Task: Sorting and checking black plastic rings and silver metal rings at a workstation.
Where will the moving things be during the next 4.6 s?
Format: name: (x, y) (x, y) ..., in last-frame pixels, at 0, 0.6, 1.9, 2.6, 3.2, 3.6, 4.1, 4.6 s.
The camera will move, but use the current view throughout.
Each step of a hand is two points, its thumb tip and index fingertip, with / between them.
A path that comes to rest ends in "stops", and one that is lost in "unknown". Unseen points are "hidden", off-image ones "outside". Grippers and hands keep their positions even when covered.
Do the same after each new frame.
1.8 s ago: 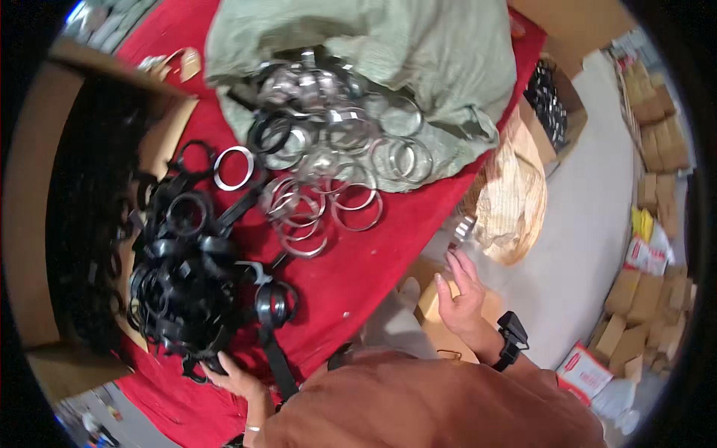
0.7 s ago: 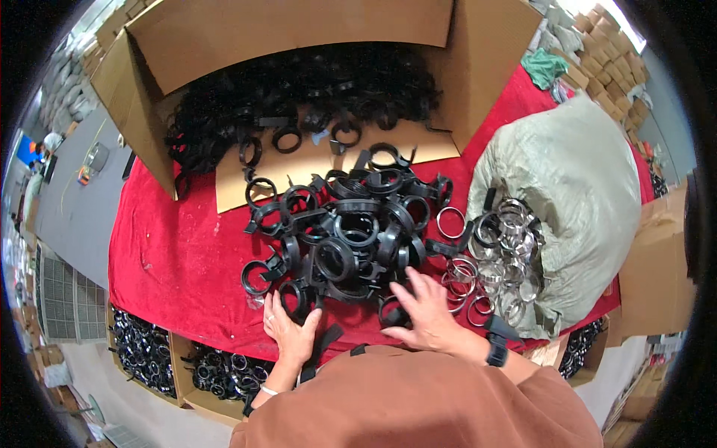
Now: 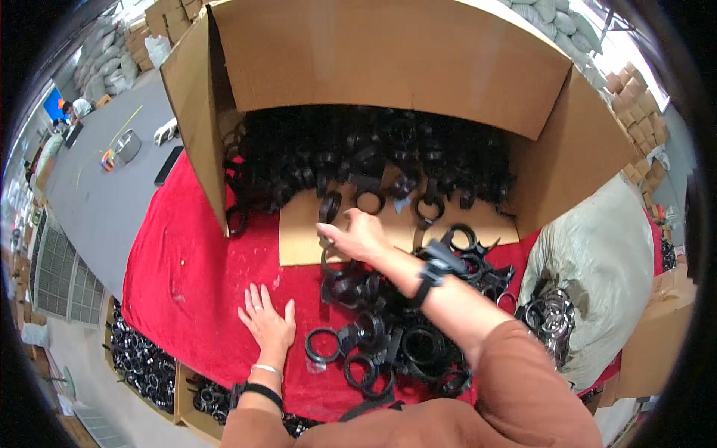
black plastic ring with tab: (329, 208) (358, 209) (330, 334) stops
black plastic ring with tab: (370, 200) hidden (364, 220) (337, 259) stops
black plastic ring with tab: hidden hidden hidden (387, 181) (384, 244) (373, 297) (373, 297) hidden
black plastic ring with tab: hidden hidden hidden hidden hidden (411, 194) (402, 239) (409, 279)
right hand: (322, 228)/(349, 219) (363, 218)/(362, 211) (389, 209)/(384, 215) (389, 186)/(394, 186) (404, 234)/(392, 237) (412, 198)/(412, 191) (423, 228)/(407, 235) (420, 213)/(423, 208)

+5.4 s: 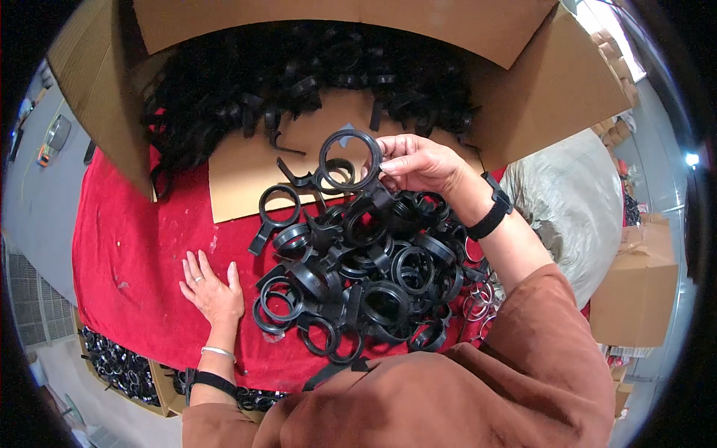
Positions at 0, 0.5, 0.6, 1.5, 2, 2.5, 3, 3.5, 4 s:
black plastic ring with tab: (350, 160) (350, 180) (359, 194) (500, 402) hidden hidden hidden hidden hidden
black plastic ring with tab: hidden hidden hidden hidden hidden hidden hidden (330, 121) (365, 230)
left hand: (229, 267)/(198, 253) (230, 266)/(199, 252) (230, 265)/(199, 252) (221, 249)/(193, 240) (207, 248)/(184, 239) (227, 265)/(197, 254) (234, 269)/(201, 256) (231, 266)/(200, 253) (230, 263)/(200, 250)
right hand: (383, 166)/(370, 161) (350, 207)/(362, 191) (349, 222)/(367, 204) (502, 394)/(495, 398) (530, 367)/(524, 373) (501, 236)/(503, 220) (243, 128)/(261, 87) (338, 147)/(346, 133) (388, 257)/(387, 232)

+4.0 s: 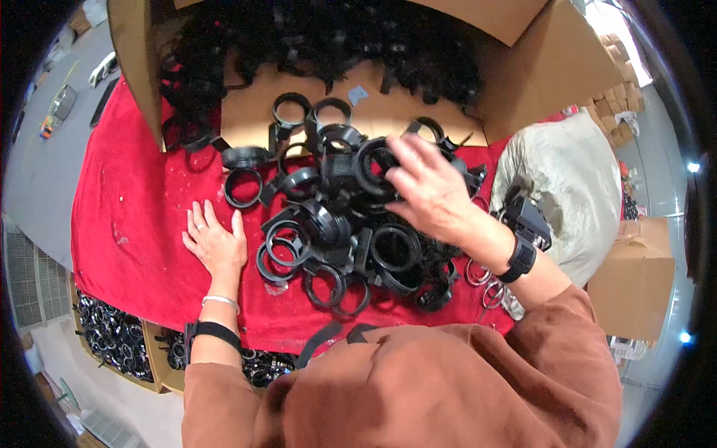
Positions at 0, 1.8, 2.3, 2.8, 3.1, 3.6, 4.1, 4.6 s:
black plastic ring with tab: (379, 167) (408, 179) (414, 169) (452, 163) (457, 180) (376, 291) (348, 293) (348, 305)
black plastic ring with tab: hidden (374, 244) (316, 255) (317, 265) (311, 267) (329, 283) (293, 283) (311, 295)
black plastic ring with tab: hidden hidden hidden hidden hidden (400, 175) (386, 166) (379, 161)
left hand: (235, 215)/(205, 202) (222, 217)/(204, 204) (331, 301)/(330, 286) (331, 312)/(329, 300) (330, 310)/(326, 295) (350, 332)/(343, 304) (330, 341)/(319, 315) (336, 347)/(336, 323)
right hand: (398, 201)/(398, 173) (400, 251)/(402, 239) (403, 189)/(411, 174) (477, 177)/(465, 170) (485, 192)/(475, 190) (414, 256)/(402, 265) (405, 184)/(413, 170) (392, 155)/(392, 129)

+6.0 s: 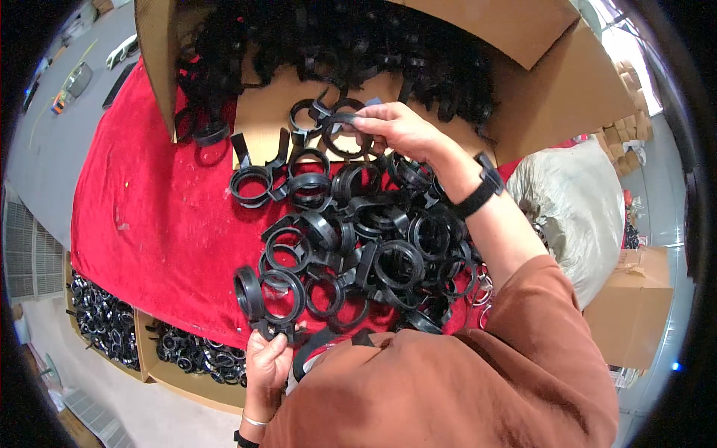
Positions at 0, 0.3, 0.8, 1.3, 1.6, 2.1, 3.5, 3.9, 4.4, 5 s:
black plastic ring with tab: (279, 297) (291, 288) (268, 287) (265, 291) (237, 268) (154, 198) (197, 216) (192, 210) (199, 217) (209, 223)
black plastic ring with tab: (249, 295) (259, 285) (238, 289) (239, 293) (212, 277) (125, 215) (172, 223) (170, 220) (177, 226) (187, 228)
interlocked black plastic rings: (251, 187) (251, 187) (251, 187) (248, 165) (258, 173) (270, 208) (386, 267) stops
black plastic ring with tab: (307, 116) (307, 116) (307, 116) (307, 116) (307, 116) (307, 116) (294, 119) (276, 166) (299, 213) (307, 262)
left hand: (284, 338)/(281, 315) (291, 328)/(286, 306) (275, 326)/(270, 310) (274, 330)/(268, 314) (245, 310)/(241, 291) (167, 237)/(169, 215) (202, 238)/(207, 235) (194, 231)/(203, 226) (201, 236)/(209, 232) (212, 244)/(216, 239)
right hand: (357, 128)/(351, 134) (377, 124)/(362, 131) (284, 181)/(288, 170) (269, 144)/(263, 153) (287, 149)/(278, 157) (300, 173)/(293, 182) (300, 124)/(304, 120) (349, 135)/(338, 132) (355, 160)/(345, 170) (351, 127)/(349, 121)

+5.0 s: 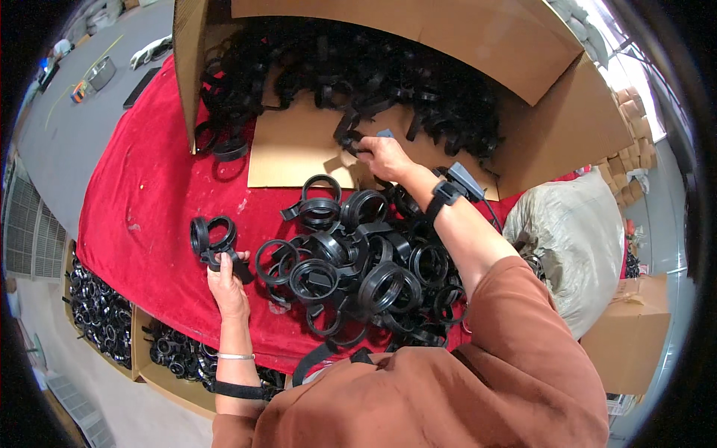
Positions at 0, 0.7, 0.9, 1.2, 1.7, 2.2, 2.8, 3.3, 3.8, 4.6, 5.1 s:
black plastic ring with tab: (221, 234) (221, 232) (230, 238) (228, 238) (228, 238) (229, 238) (225, 236) (206, 237) (219, 236) (192, 208) hidden
black plastic ring with tab: (199, 236) (201, 235) (208, 236) (206, 237) (206, 238) (208, 238) (203, 235) (177, 245) (195, 238) (156, 199) (170, 279)
black plastic ring with tab: (353, 141) (413, 232) (398, 228) (398, 228) (398, 228) (398, 228) hidden hidden hidden hidden hidden
black plastic ring with tab: hidden hidden hidden (371, 111) (364, 153) (285, 231) (285, 231) hidden hidden hidden hidden
black plastic ring with tab: hidden hidden hidden hidden hidden (353, 107) (355, 120) (241, 204) (231, 201) (219, 165) (211, 239)
black plastic ring with tab: (230, 150) (230, 150) (230, 150) (230, 150) (230, 150) (230, 150) (230, 150) (230, 150) (242, 128) (425, 223) (468, 273)
left hand: (223, 254)/(226, 250) (227, 255)/(227, 252) (236, 261)/(229, 257) (235, 263)/(228, 259) (235, 263)/(228, 259) (237, 263)/(230, 260) (230, 261)/(226, 256) (239, 263)/(233, 249) (239, 239)/(239, 226) (206, 222)/(206, 211) (207, 276)/(211, 267)
right hand: (363, 156)/(361, 150) (406, 173)/(396, 187) (395, 137)/(394, 131) (381, 124)/(378, 106) (378, 138)/(372, 145) (353, 109)/(357, 95) (363, 149)/(368, 136) (261, 231)/(251, 203) (254, 131)/(257, 136) (437, 201)/(427, 208) (455, 305)/(488, 271)

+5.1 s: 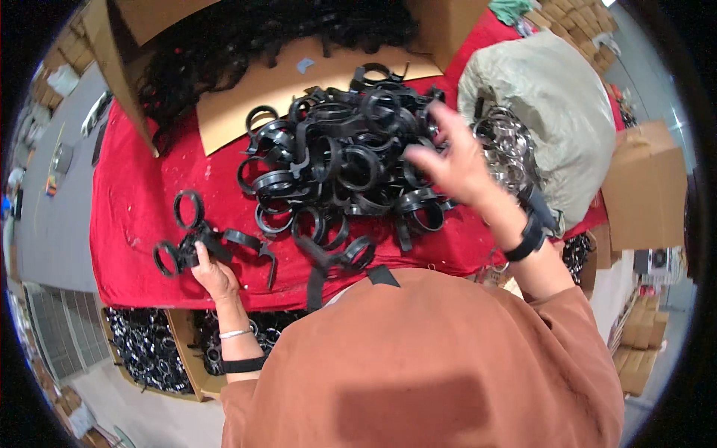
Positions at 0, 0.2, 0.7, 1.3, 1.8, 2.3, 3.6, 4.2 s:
black plastic ring with tab: (167, 259) (187, 246) (187, 214) (289, 151) (432, 146) (581, 273) hidden hidden
black plastic ring with tab: (188, 209) (214, 193) (227, 160) (406, 143) (483, 167) (583, 313) hidden hidden
left hand: (196, 242)/(197, 235) (218, 227)/(222, 222) (220, 195)/(223, 192) (359, 202)/(365, 178) (418, 228)/(426, 202) (303, 208)/(296, 192) (325, 245)/(326, 268) (641, 291)/(567, 220)
right hand: (410, 159)/(429, 116) (373, 278)/(347, 233) (359, 223)/(332, 208) (365, 231)/(359, 164) (441, 201)/(446, 166) (567, 285)/(571, 292) (670, 301)/(675, 248) (574, 384)/(556, 373)

